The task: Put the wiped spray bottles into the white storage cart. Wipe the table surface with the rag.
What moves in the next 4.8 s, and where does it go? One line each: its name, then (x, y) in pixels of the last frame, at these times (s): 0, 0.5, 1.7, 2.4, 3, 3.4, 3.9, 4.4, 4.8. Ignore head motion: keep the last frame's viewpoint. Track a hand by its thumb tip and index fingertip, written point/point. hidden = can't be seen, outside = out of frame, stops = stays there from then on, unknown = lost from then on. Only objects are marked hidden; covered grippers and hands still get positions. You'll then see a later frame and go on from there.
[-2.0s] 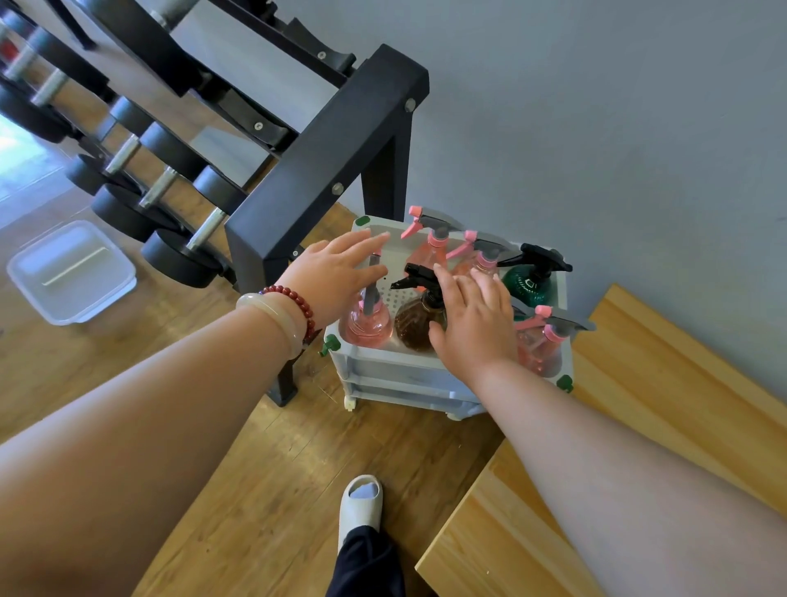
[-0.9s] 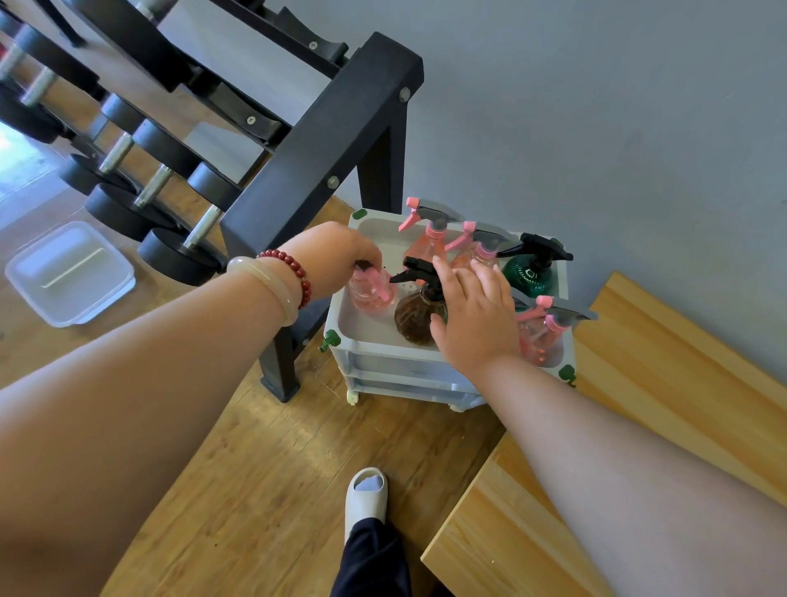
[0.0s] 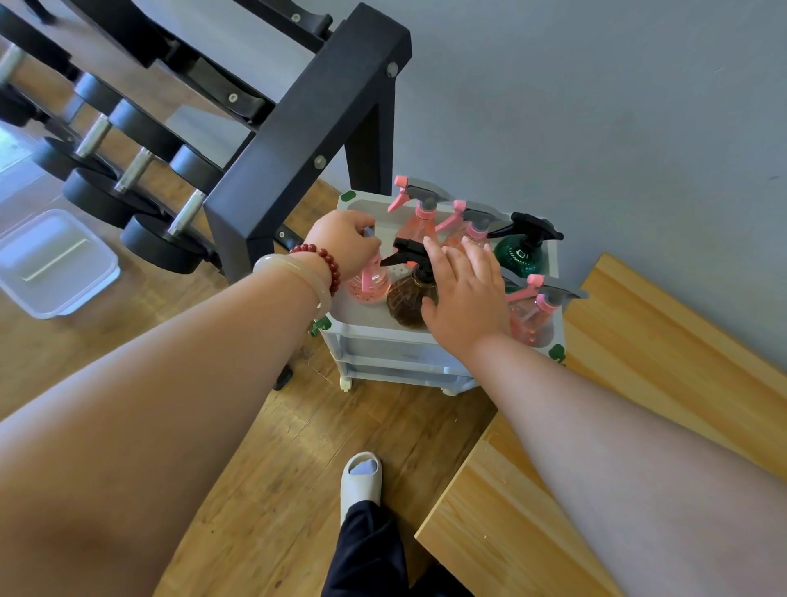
green rag with black trim: hidden hidden hidden outside outside outside outside outside (660, 573)
left hand: (371, 235)/(373, 217) (366, 242)/(374, 235) (518, 312)/(528, 277) (649, 441)/(647, 400) (626, 478)/(626, 447) (639, 530)/(636, 494) outside/(666, 573) (635, 566)/(639, 525) (624, 536)/(624, 498)
right hand: (426, 297)/(432, 240) (425, 294)/(431, 238) (542, 353)/(558, 292) (653, 471)/(679, 415) (656, 534)/(684, 488) (671, 574)/(690, 525) outside/(702, 595) outside/(651, 556) (641, 572)/(633, 531)

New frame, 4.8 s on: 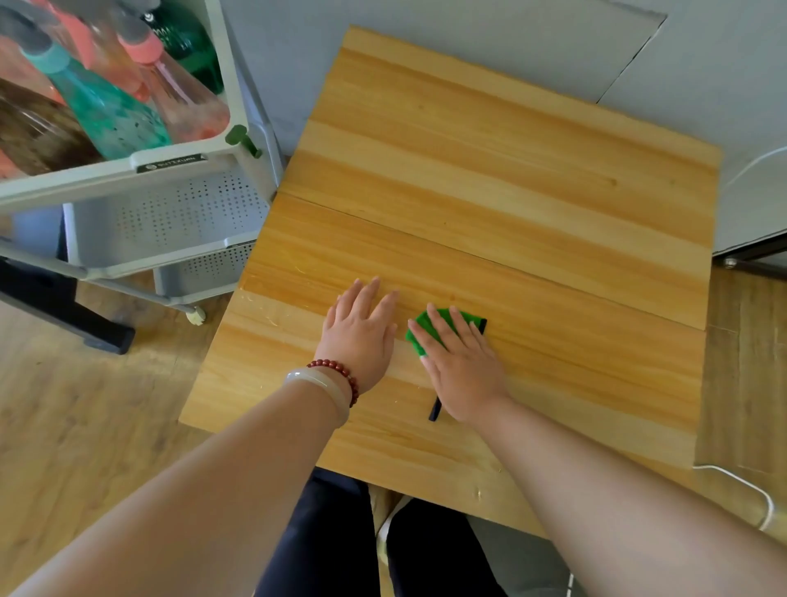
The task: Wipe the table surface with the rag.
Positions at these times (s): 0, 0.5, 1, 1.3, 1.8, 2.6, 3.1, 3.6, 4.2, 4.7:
green rag with black trim: (445, 341) (476, 310) (489, 291) (426, 291) (436, 255) (356, 236) (380, 201) (353, 200) (281, 254) (330, 261)
left hand: (390, 319)/(392, 282) (385, 319)/(387, 279) (375, 312)/(384, 277) (353, 296)/(349, 258) (351, 293)/(348, 252) (322, 269)/(304, 222) (314, 267)/(296, 219) (282, 273)/(262, 231) (256, 309)/(249, 280) (266, 312)/(243, 264)
right hand: (423, 349)/(413, 313) (451, 313)/(451, 279) (465, 282)/(477, 253) (409, 295)/(397, 265) (414, 255)/(417, 224) (337, 243)/(327, 212) (357, 204)/(360, 173) (332, 206)/(330, 171) (266, 271)/(249, 244) (309, 268)/(304, 236)

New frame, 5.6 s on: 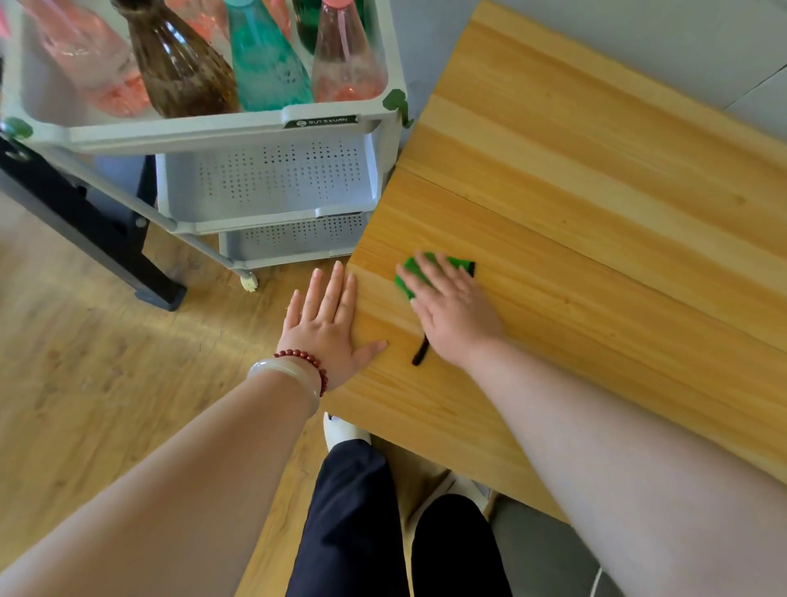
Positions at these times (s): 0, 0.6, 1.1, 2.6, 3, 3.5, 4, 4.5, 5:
green rag with black trim: (437, 283) (393, 292) (423, 290) (556, 353) (546, 377) (579, 371) (500, 381) (511, 346) (506, 328)
left hand: (386, 335)/(347, 271) (389, 338)/(351, 273) (388, 338)/(349, 274) (414, 354)/(368, 301) (433, 365)/(375, 315) (445, 366)/(380, 320) (462, 359)/(435, 307) (459, 323)/(466, 325) (480, 309)/(484, 311)
right hand: (414, 293)/(401, 257) (378, 310)/(351, 279) (414, 304)/(386, 274) (531, 350)/(542, 313) (522, 385)/(521, 344) (552, 373)/(560, 336) (532, 356)/(559, 318) (554, 318)/(551, 324) (581, 271)/(571, 284)

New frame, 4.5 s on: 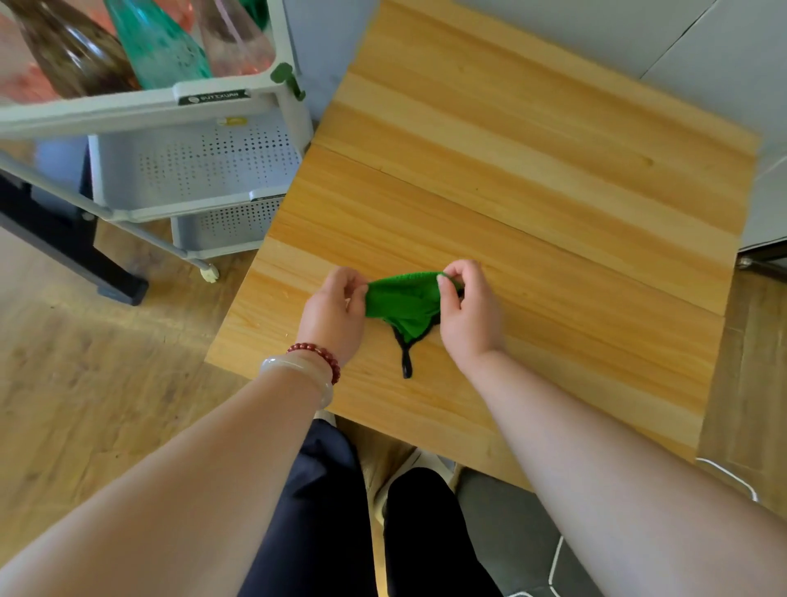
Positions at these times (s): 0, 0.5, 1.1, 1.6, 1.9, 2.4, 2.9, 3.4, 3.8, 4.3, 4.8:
green rag with black trim: (407, 303) (399, 286) (387, 279) (388, 272) (388, 267) (385, 254) (372, 276) (357, 274) (401, 270) (405, 274) (399, 269)
left hand: (357, 284)/(364, 285) (375, 269)/(378, 271) (360, 273)/(344, 258) (337, 257)/(335, 250) (338, 244)/(336, 254) (315, 230)/(326, 247) (324, 243)/(315, 223) (367, 295)/(356, 246) (351, 279)/(353, 249) (353, 305)/(355, 276) (325, 262)/(330, 255)
right hand: (444, 275)/(442, 280) (464, 227)/(457, 240) (442, 252)/(438, 249) (462, 257)/(456, 232) (444, 256)/(448, 234) (470, 227)/(470, 248) (438, 247)/(455, 241) (421, 253)/(428, 252) (485, 237)/(488, 236) (476, 239)/(475, 252) (474, 255)/(464, 221)

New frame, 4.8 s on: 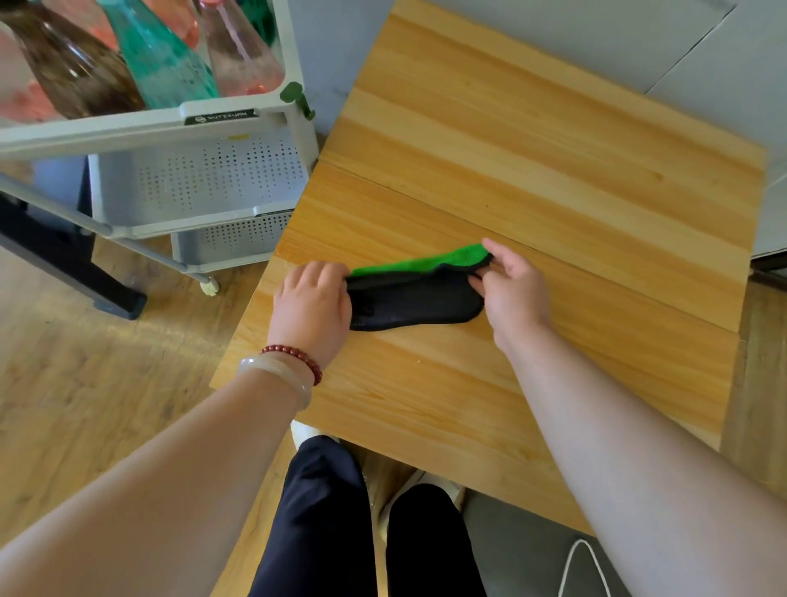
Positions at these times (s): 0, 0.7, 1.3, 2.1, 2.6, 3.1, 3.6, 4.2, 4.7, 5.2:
green rag with black trim: (412, 291) (404, 268) (404, 256) (419, 277) (411, 283) (411, 278) (356, 285) (363, 287) (363, 287) (355, 289)
left hand: (336, 284)/(340, 277) (352, 261)/(357, 233) (329, 207)/(336, 205) (383, 295)/(380, 268) (395, 284)/(388, 240) (406, 294)/(397, 246) (330, 279)/(323, 247) (353, 293)/(346, 251) (336, 282)/(333, 245) (311, 290)/(309, 255)
right hand: (488, 276)/(477, 240) (471, 245)/(466, 246) (474, 202)/(471, 208) (456, 290)/(455, 272) (467, 255)/(472, 236) (479, 240)/(487, 253) (383, 256)/(381, 244) (370, 293)/(392, 250) (361, 267)/(402, 239) (346, 298)/(353, 267)

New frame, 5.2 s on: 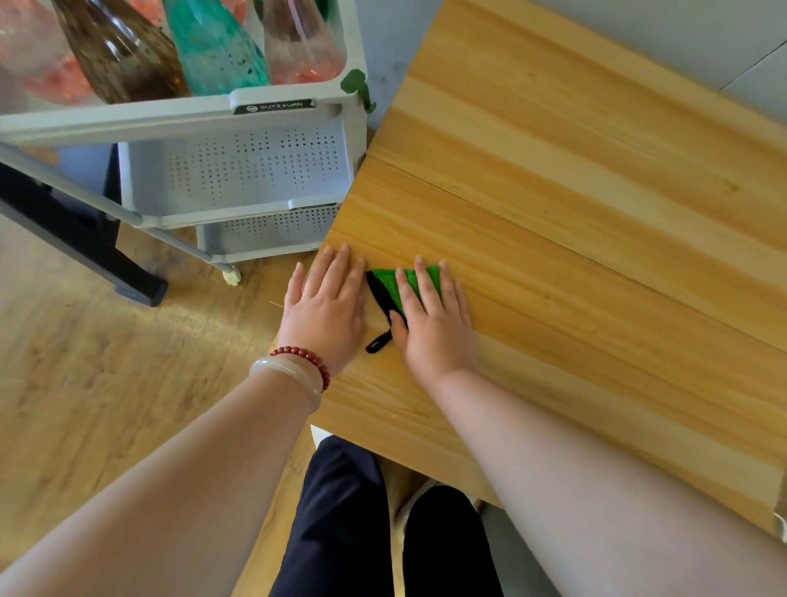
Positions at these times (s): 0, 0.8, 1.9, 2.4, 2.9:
green rag with black trim: (403, 298) (400, 174) (286, 50) (307, 75) (320, 88)
left hand: (357, 297)/(355, 259) (321, 210)/(322, 150) (236, 114)/(237, 60) (263, 95)/(274, 77) (287, 101)/(283, 70)
right hand: (394, 308)/(402, 274) (407, 202)/(407, 145) (281, 86)/(291, 44) (299, 80)/(309, 46) (318, 95)/(328, 57)

